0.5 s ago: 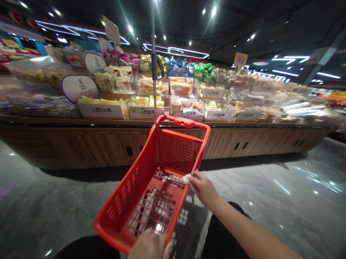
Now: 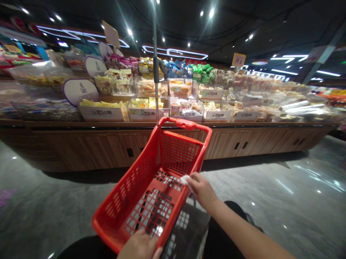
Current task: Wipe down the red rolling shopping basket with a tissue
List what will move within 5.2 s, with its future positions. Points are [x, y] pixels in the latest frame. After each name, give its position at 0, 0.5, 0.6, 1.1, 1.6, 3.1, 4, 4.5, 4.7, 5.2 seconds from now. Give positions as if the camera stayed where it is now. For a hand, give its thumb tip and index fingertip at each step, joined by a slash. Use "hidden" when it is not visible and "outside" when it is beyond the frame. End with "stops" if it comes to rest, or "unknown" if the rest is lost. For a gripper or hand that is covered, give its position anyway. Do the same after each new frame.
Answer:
red rolling shopping basket: hidden hidden [156, 185] [157, 186] [157, 186] [158, 186] [159, 182] [159, 179] [159, 176] [157, 175]
white tissue: [185, 180] [189, 170] [188, 170] [176, 196] [172, 202] [193, 175] [194, 174] [204, 165] [201, 166] [202, 167]
right hand: [188, 184]/[183, 181] [193, 173]/[188, 170] [191, 176]/[187, 171] [180, 209]/[170, 203] [179, 210]/[170, 208] [200, 183]/[191, 176] [199, 182]/[191, 173] [204, 170]/[201, 166] [202, 173]/[197, 167] [208, 173]/[201, 167]

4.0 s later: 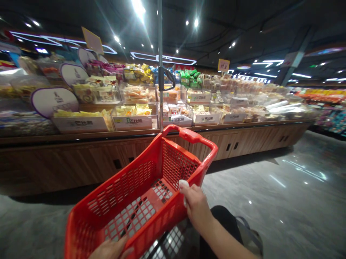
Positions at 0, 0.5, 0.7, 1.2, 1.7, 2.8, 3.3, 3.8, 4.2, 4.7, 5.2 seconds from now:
red rolling shopping basket: [146, 198] [146, 195] [145, 191] [143, 190] [141, 190] [137, 190] [137, 190] [139, 188] stops
white tissue: [183, 186] [194, 173] [191, 175] [191, 177] [196, 171] [208, 170] [198, 179] [213, 167] [208, 177] [204, 174] [201, 176]
right hand: [189, 193]/[179, 185] [193, 179]/[190, 175] [191, 183]/[186, 177] [197, 182]/[190, 176] [202, 178]/[195, 172] [213, 178]/[206, 170] [202, 192]/[192, 184] [221, 173]/[214, 171] [217, 179]/[208, 178] [213, 172]/[205, 174] [209, 173]/[203, 177]

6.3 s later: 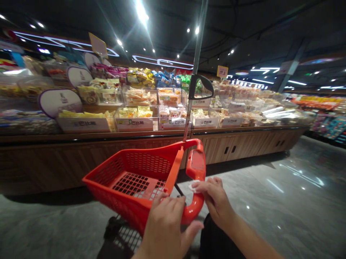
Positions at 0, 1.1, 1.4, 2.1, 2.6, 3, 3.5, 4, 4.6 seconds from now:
red rolling shopping basket: [149, 187] [150, 189] [150, 189] [151, 189] [152, 189] [154, 189] [155, 189] [156, 191] [153, 196]
white tissue: [194, 187] [193, 174] [185, 172] [193, 182] [193, 176] [185, 171] [190, 165] [195, 172] [192, 176]
left hand: [201, 222]/[190, 203] [195, 216]/[184, 222] [193, 218]/[183, 224] [191, 222]/[181, 227] [183, 228]/[175, 233] [180, 229]/[171, 235] [177, 231]/[168, 237] [169, 239]/[161, 237] [145, 258]/[148, 223]
right hand: [205, 191]/[197, 194] [204, 181]/[193, 179] [195, 181]/[184, 181] [205, 186]/[195, 186] [204, 182]/[194, 182] [192, 172]/[185, 174] [196, 169]/[187, 168] [201, 179]/[193, 176] [200, 182]/[191, 178]

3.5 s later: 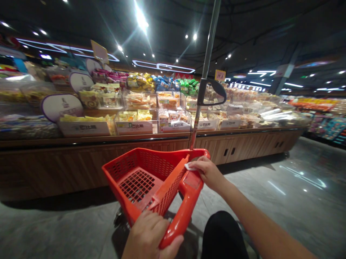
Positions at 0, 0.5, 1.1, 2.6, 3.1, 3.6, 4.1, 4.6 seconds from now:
white tissue: [189, 167] [194, 173] [191, 178] [177, 185] [182, 194] [187, 201] [208, 186] [193, 199]
left hand: [176, 231]/[168, 238] [169, 239]/[161, 238] [145, 258]/[148, 223] unknown
right hand: [195, 170]/[186, 169] [200, 180]/[192, 178] [199, 183]/[190, 179] [182, 191]/[174, 191] [190, 203]/[181, 200] [201, 215]/[188, 208] [211, 195]/[206, 188] [200, 214]/[191, 201]

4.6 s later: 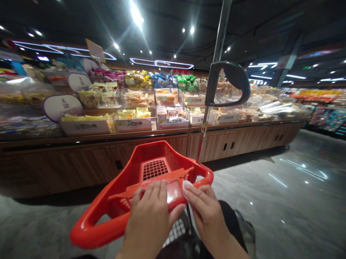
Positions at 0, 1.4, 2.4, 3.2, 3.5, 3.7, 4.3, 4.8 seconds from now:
red rolling shopping basket: [154, 183] [155, 180] [152, 177] [144, 182] [144, 182] [143, 181] [148, 185] [155, 182]
white tissue: [187, 186] [198, 181] [189, 195] [173, 209] [170, 208] [175, 198] [187, 188] [175, 192]
left hand: [180, 203]/[167, 183] [155, 209]/[150, 182] [133, 209]/[140, 177] [178, 218]/[169, 223] [177, 218]/[164, 222] [178, 220]/[163, 221] [164, 221]/[155, 230] [153, 223]/[147, 228]
right hand: [194, 199]/[184, 188] [204, 180]/[198, 180] [199, 199]/[191, 199] [182, 219]/[174, 214] [180, 216]/[172, 211] [183, 210]/[174, 206] [192, 193]/[184, 190] [179, 195]/[170, 194]

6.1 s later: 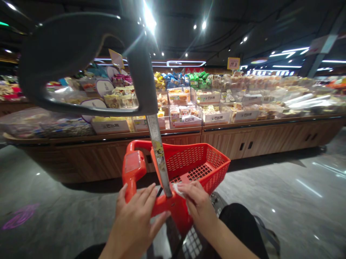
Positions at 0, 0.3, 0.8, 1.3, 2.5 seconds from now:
white tissue: [178, 189] [183, 187] [180, 184] [180, 183] [148, 172]
left hand: [162, 207]/[160, 190] [165, 202]/[156, 208] [156, 197]/[143, 202] [150, 196]/[140, 197] [148, 189]/[140, 194]
right hand: [185, 194]/[176, 190] [188, 192]/[179, 189] [184, 188]/[177, 186] [182, 182]/[176, 181] [155, 172]/[147, 179]

